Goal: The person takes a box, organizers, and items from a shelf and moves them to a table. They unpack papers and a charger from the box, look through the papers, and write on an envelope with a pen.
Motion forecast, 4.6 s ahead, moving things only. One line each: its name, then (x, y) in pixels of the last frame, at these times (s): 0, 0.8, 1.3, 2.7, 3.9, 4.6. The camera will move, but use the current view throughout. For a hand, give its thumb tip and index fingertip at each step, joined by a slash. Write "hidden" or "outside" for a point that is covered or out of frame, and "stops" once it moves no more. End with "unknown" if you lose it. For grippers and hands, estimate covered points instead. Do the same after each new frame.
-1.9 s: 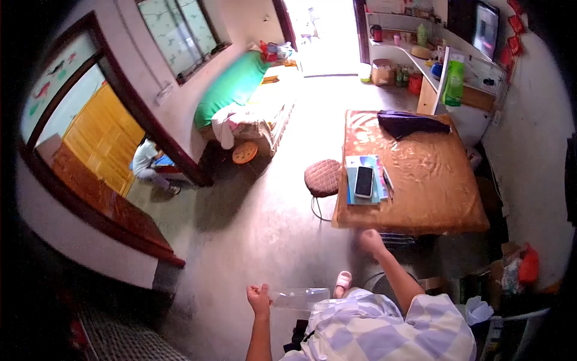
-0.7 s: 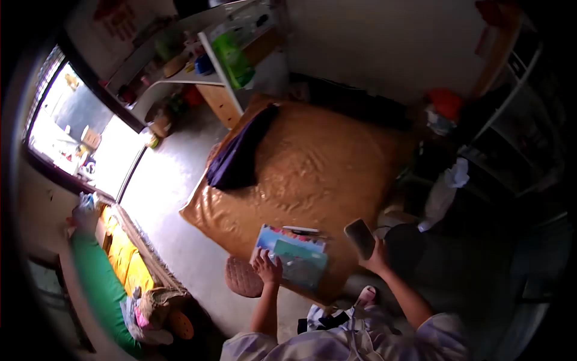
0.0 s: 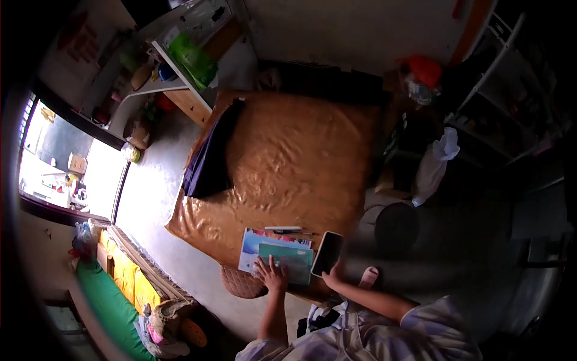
clear plastic case: (288, 268) (271, 259) stops
red box: hidden (520, 112) (520, 112) (522, 109) (516, 141) (503, 245)
left hand: (285, 268)/(271, 257) (354, 261)/(351, 256) (440, 254)/(438, 255) (524, 110)/(521, 99) (526, 149)/(521, 146) (510, 264)/(504, 264)
right hand: (321, 271)/(339, 256) (444, 269)/(442, 269) unknown

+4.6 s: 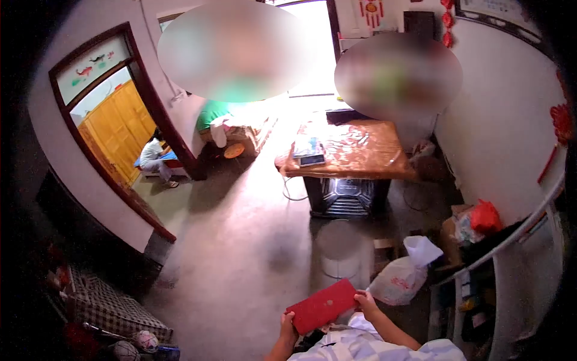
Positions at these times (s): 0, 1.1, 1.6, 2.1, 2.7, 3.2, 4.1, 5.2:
clear plastic case: (307, 146) (307, 146) (307, 146) (330, 145) (295, 147) (290, 151) (290, 151) hidden
red box: (322, 306) (287, 164) (278, 144) (305, 139) (309, 141) stops
left hand: (293, 313)/(295, 308) (269, 161)/(277, 167) (268, 141)/(272, 146) (294, 138)/(294, 140) (283, 147)/(283, 148) (269, 144)/(267, 145) (298, 142)/(298, 133) (365, 302)/(368, 302)
right hand: (356, 295)/(357, 292) (305, 148)/(308, 151) (303, 147)/(310, 148) (321, 139)/(321, 140) (289, 122)/(292, 122) (284, 133)/(284, 133) (229, 242)/(227, 241) (262, 325)/(262, 328)

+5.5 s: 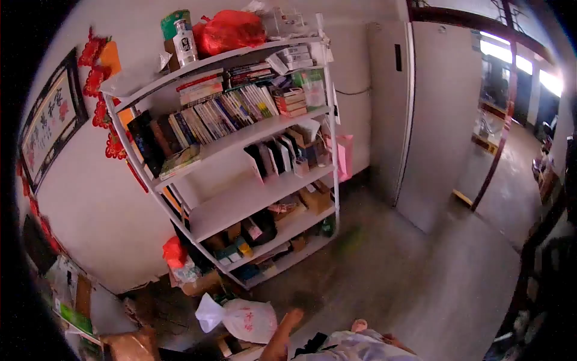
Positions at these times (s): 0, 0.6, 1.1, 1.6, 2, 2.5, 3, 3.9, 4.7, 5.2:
small clear pen holder: (301, 167) (301, 167) (301, 167) (297, 169) (277, 178) (272, 216) (299, 299) outside outside hidden
left hand: (302, 314)/(301, 314) (288, 279)/(287, 282) (274, 223)/(272, 221) (272, 246)/(273, 247) (275, 234)/(275, 236) (280, 260)/(276, 261) (295, 318)/(284, 321) outside unknown
right hand: (378, 341)/(381, 338) (328, 263)/(327, 260) (309, 186)/(309, 182) (306, 168)/(301, 164) (278, 179)/(283, 171) (278, 217)/(265, 208) (312, 292)/(285, 295) outside outside unknown

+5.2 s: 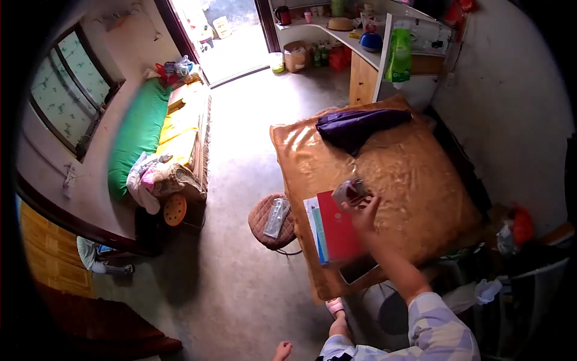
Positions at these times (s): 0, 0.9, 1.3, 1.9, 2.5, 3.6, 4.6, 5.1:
small clear pen holder: (352, 194) (334, 200) stops
left hand: (291, 343)/(291, 342) (298, 332)/(300, 336) (394, 337)/(387, 336) outside (495, 329)/(494, 328) unknown
right hand: (344, 201)/(367, 191) (436, 319)/(432, 326) outside unknown

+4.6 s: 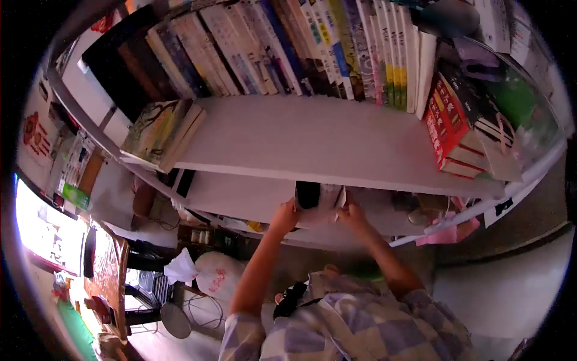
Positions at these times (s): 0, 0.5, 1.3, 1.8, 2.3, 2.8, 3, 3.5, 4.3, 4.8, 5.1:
pink file organizer with pouches: (319, 200) (320, 195) (308, 202) (206, 303) outside outside outside (106, 359) (83, 293) (81, 286) (81, 286)
left hand: (298, 210)/(298, 198) (296, 212)/(294, 203) (288, 224)/(283, 206) (216, 334)/(202, 324) outside outside outside outside (81, 299)/(82, 299) (80, 296)/(79, 292) (101, 329)/(102, 330)
right hand: (337, 211)/(341, 192) (333, 216)/(340, 199) (325, 211)/(328, 204) (237, 302)/(231, 293) outside outside outside (110, 360)/(107, 356) (84, 302)/(84, 298) (82, 302)/(82, 299) (117, 349)/(120, 349)

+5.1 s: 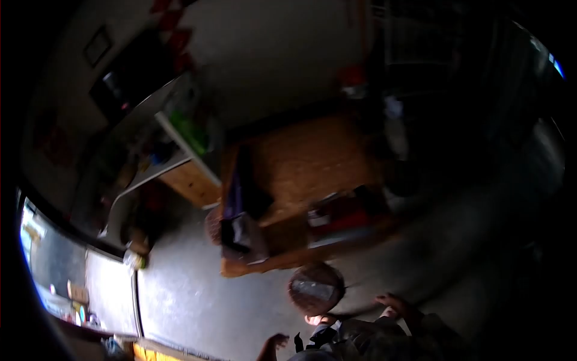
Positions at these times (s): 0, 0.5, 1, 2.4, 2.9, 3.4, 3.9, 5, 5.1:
left hand: (290, 335)/(288, 338) (407, 251)/(401, 240) (443, 167)/(434, 161) (429, 47)/(429, 48) (425, 49)/(424, 49) (426, 49)/(424, 48) (429, 48)/(426, 48) (436, 58)/(430, 56) (440, 60)/(434, 59)
right hand: (374, 300)/(373, 300) (474, 291)/(469, 295) (496, 227)/(492, 230) (444, 52)/(442, 51) (430, 52)/(430, 52) (431, 51)/(431, 51) (436, 52)/(437, 51) stops

